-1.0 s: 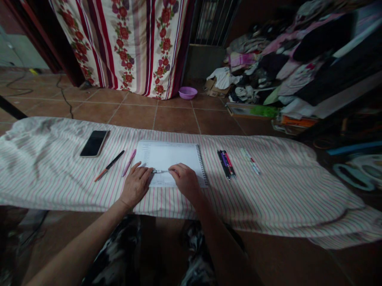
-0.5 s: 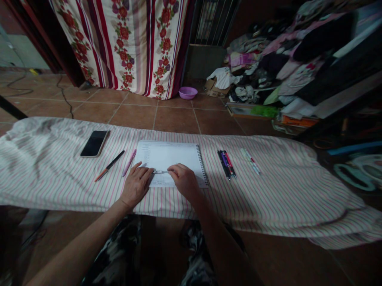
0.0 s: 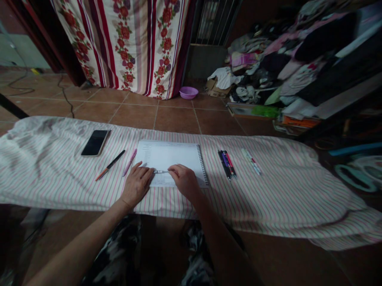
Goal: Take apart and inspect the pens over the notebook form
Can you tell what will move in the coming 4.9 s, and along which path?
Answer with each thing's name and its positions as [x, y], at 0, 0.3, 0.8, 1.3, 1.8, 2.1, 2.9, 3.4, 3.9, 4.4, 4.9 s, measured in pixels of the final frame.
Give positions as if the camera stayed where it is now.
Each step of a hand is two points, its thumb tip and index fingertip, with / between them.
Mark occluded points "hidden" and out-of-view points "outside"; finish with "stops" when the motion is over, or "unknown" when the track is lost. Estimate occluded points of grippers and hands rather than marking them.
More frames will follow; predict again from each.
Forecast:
thin pale pen refill: [167, 171] [166, 171] hidden hidden hidden hidden hidden hidden hidden hidden [181, 166]
right hand: [170, 171]/[168, 173] [170, 172]/[166, 172] [168, 173]/[164, 173] [167, 173]/[165, 170] [167, 172]/[165, 170] [166, 172]/[164, 171] [165, 172]/[164, 174] [165, 173]/[164, 176] [166, 175]/[165, 171] [166, 174]/[164, 175] [185, 164]/[183, 163]

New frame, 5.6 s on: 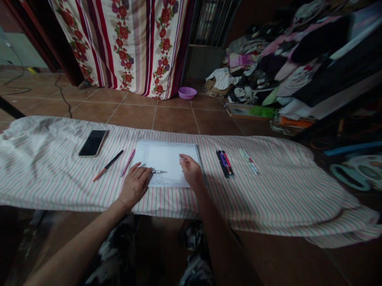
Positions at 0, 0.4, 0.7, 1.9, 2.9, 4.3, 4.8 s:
thin pale pen refill: [182, 159] [177, 164] [170, 168] [165, 170] hidden hidden hidden
right hand: [181, 161]/[179, 158] [173, 165]/[175, 164] [170, 170]/[170, 168] [166, 173]/[166, 171] [164, 171]/[163, 175] [164, 173]/[162, 170] [164, 173]/[163, 168]

